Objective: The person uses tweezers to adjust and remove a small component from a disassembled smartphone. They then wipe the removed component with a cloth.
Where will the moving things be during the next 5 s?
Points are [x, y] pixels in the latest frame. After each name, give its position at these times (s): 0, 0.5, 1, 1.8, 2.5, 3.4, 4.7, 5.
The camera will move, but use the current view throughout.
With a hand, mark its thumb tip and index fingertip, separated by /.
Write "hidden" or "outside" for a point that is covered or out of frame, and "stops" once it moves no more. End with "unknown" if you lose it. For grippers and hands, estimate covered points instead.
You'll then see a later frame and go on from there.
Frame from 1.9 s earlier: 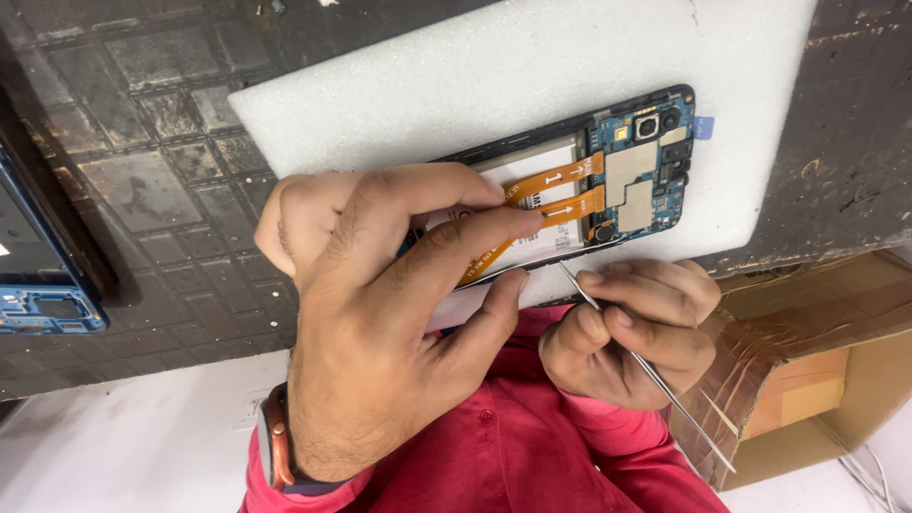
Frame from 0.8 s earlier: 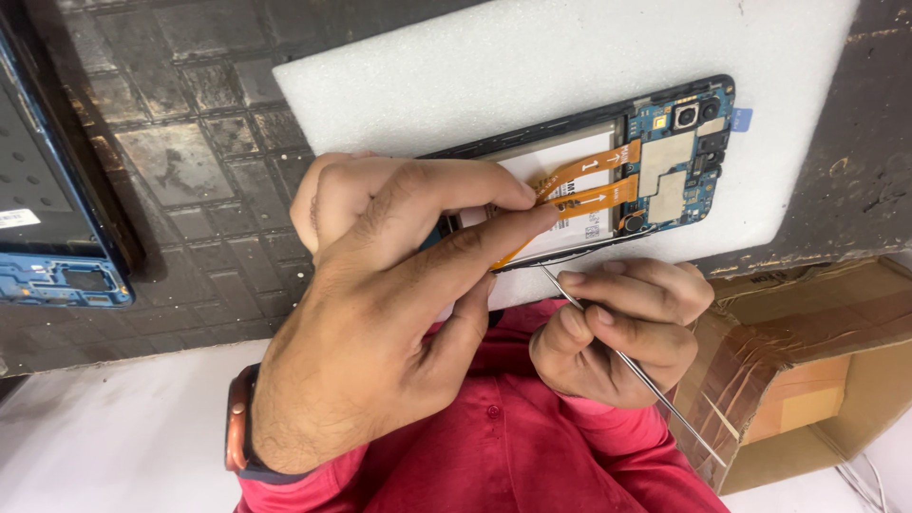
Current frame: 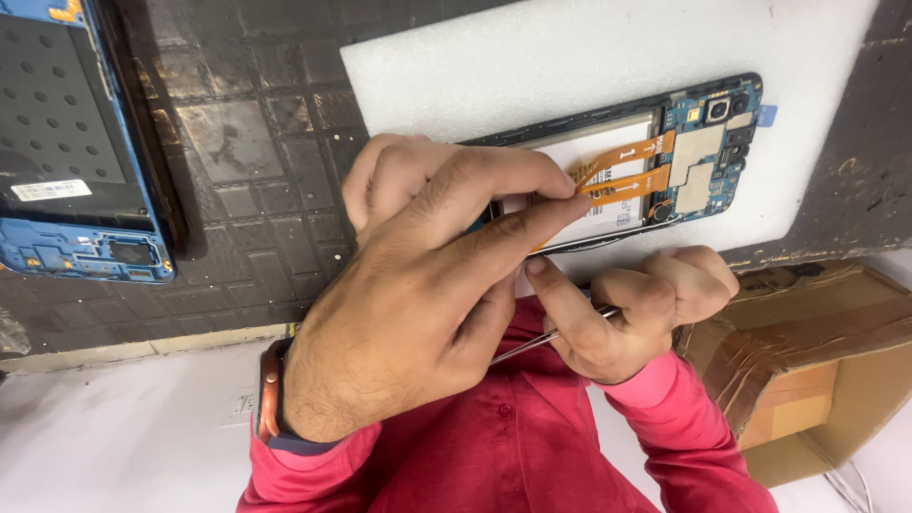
opened smartphone with orange ribbon cables: [613, 174] [613, 174] [613, 174] [613, 174] [613, 174] [700, 207] outside outside
metal tweezers: [549, 336] [551, 336] [581, 324] [662, 312] [626, 329] outside hidden hidden
left hand: [508, 271]/[577, 207] [499, 273]/[569, 213] [502, 265]/[582, 208] [503, 272]/[577, 218] [521, 283]/[559, 256] [647, 316]/[703, 199] unknown
right hand: [553, 275]/[529, 273] [538, 287]/[536, 271] [605, 256]/[585, 252] [700, 249]/[676, 239] [598, 237]/[610, 229] [881, 380]/outside outside outside

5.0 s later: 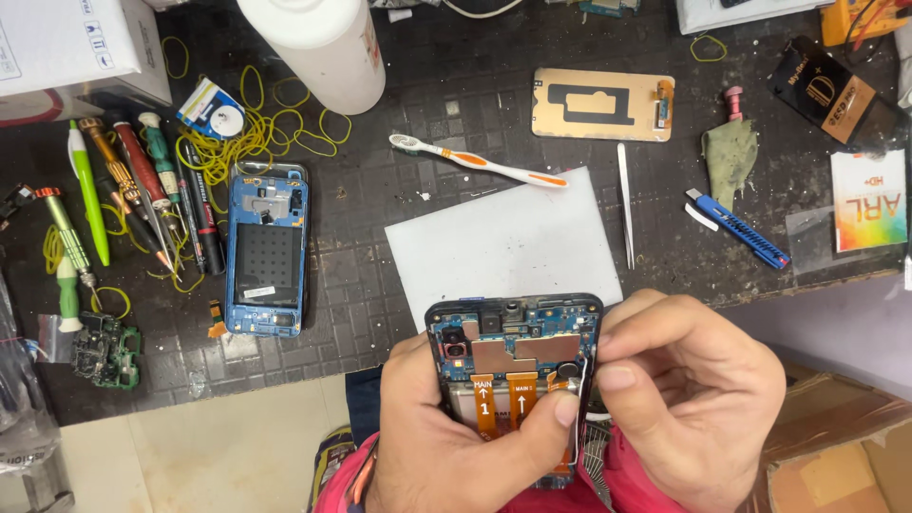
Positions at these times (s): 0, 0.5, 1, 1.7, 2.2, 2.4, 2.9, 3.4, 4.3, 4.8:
opened smartphone with orange ribbon cables: [513, 385] [519, 379] [520, 378] [515, 371] [509, 364] [501, 353] [501, 347] [492, 341] [482, 327] [486, 338]
left hand: [571, 404]/[560, 351] [577, 396]/[566, 337] [580, 391]/[567, 338] [570, 385]/[561, 339] [562, 379]/[552, 335] [557, 365]/[545, 328] [556, 360]/[545, 324] [550, 352]/[535, 317] [541, 342]/[526, 311] [549, 345]/[539, 319]
right hand: [605, 362]/[611, 356] [605, 369]/[618, 365] [603, 368]/[623, 369] [587, 389]/[610, 345] [581, 396]/[597, 332] [579, 406]/[585, 352] [572, 406]/[581, 352] [566, 410]/[570, 357] [579, 395]/[568, 331] [542, 351]/[585, 344]

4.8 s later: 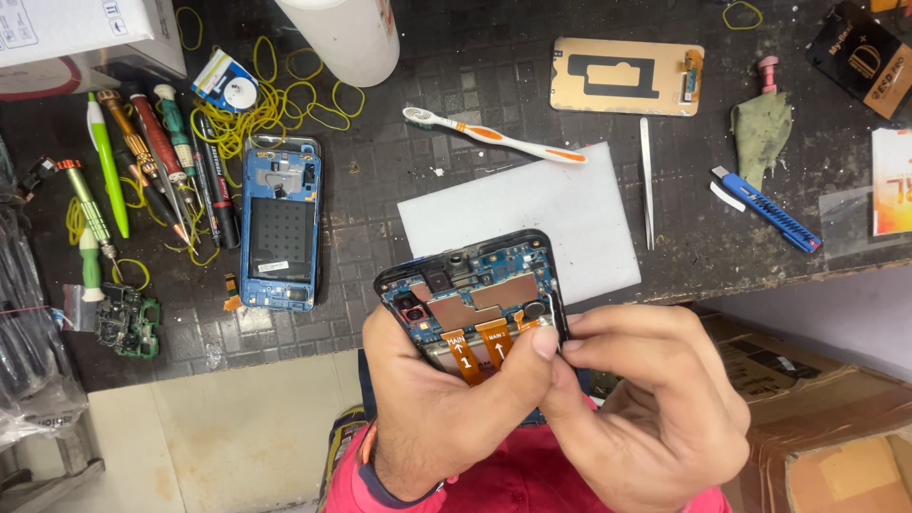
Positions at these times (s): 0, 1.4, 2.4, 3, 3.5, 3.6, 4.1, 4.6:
left hand: [545, 335]/[534, 307] [545, 335]/[525, 316] [545, 341]/[527, 320] [540, 336]/[525, 315] [539, 340]/[523, 311] [540, 340]/[525, 311] [532, 321]/[523, 298] [537, 319]/[527, 299]
right hand: [540, 341]/[586, 334] [567, 345]/[623, 328] [572, 337]/[609, 337] [539, 334]/[573, 342] [568, 331]/[573, 309] [563, 330]/[571, 309] [563, 336]/[565, 301] [569, 337]/[575, 310]

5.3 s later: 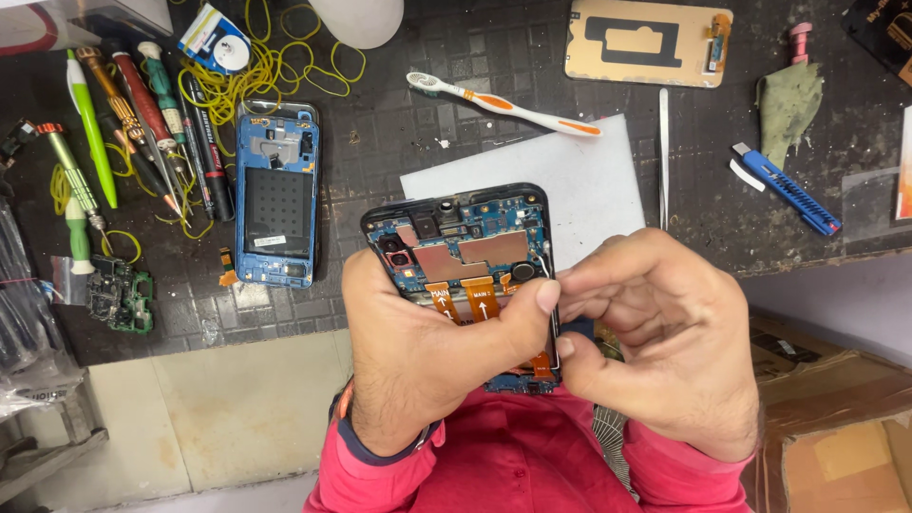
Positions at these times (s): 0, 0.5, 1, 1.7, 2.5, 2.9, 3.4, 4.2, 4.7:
opened smartphone with orange ribbon cables: [470, 285] [459, 279] [457, 273] [482, 284] [510, 310] [517, 316] [525, 324] [522, 323] [515, 326]
left hand: [545, 291]/[521, 257] [534, 283]/[511, 250] [535, 276]/[500, 242] [555, 294]/[534, 267] [581, 330]/[578, 295] [585, 341]/[580, 290] [588, 344]/[581, 300] [594, 322]/[580, 281] [587, 325]/[572, 287]
right hand: [567, 339]/[576, 283] [566, 356]/[567, 332] [569, 362]/[565, 324] [582, 344]/[582, 325] [598, 308]/[605, 273] [606, 308]/[614, 291] [616, 306]/[625, 303] [611, 312]/[621, 298] [605, 318]/[619, 302]

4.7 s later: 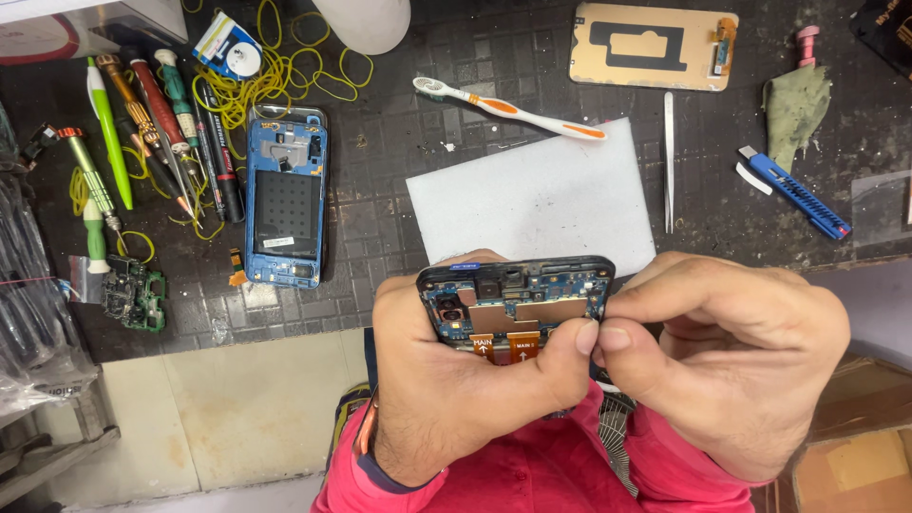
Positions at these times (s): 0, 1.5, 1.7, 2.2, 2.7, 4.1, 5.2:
opened smartphone with orange ribbon cables: [516, 332] [516, 329] [516, 328] [508, 321] [511, 323] [495, 293] [496, 295]
left hand: [587, 333]/[573, 295] [589, 327]/[576, 287] [586, 322]/[571, 283] [574, 310]/[567, 281] [561, 310]/[562, 293] [570, 289]/[499, 215] [572, 295]/[495, 219]
right hand: [606, 326]/[621, 310] [608, 318]/[617, 310] [608, 307]/[619, 303] [599, 303]/[608, 296] [604, 305]/[612, 302] [598, 385]/[592, 336] [599, 389]/[596, 348]

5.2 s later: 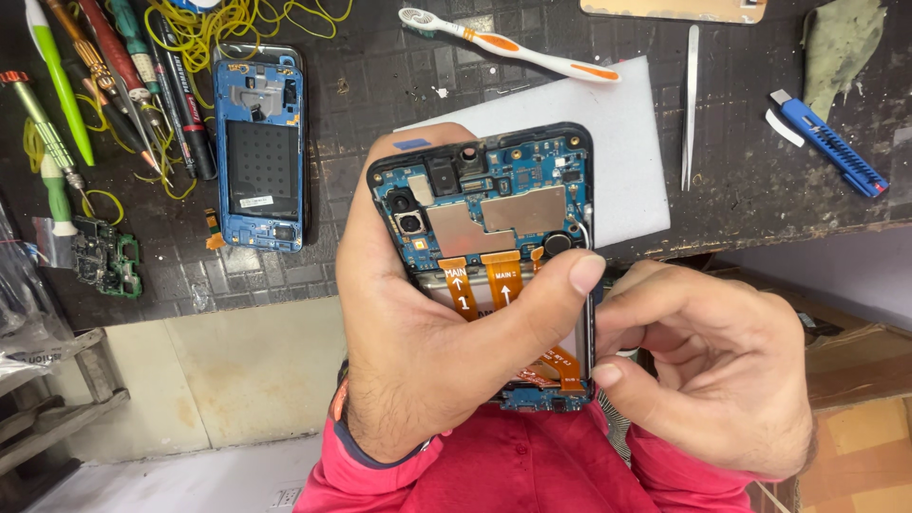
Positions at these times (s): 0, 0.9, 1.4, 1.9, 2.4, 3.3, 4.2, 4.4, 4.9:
opened smartphone with orange ribbon cables: [492, 266] [484, 267] [433, 289] [433, 300] [442, 286] [445, 285] [442, 283] [439, 282] [434, 277]
left hand: [582, 270]/[489, 176] [569, 270]/[472, 181] [537, 289]/[385, 222] [539, 298]/[388, 236] [543, 288]/[399, 217] [550, 293]/[408, 210] [544, 290]/[400, 205] [542, 285]/[401, 207] [528, 281]/[387, 207]
right hand: [604, 369]/[603, 325] [605, 375]/[604, 331] [598, 336]/[600, 327] [591, 339]/[599, 329] [589, 361]/[589, 336] [594, 372]/[597, 342] [595, 376]/[600, 347] [594, 372]/[598, 344] [586, 365]/[591, 342]

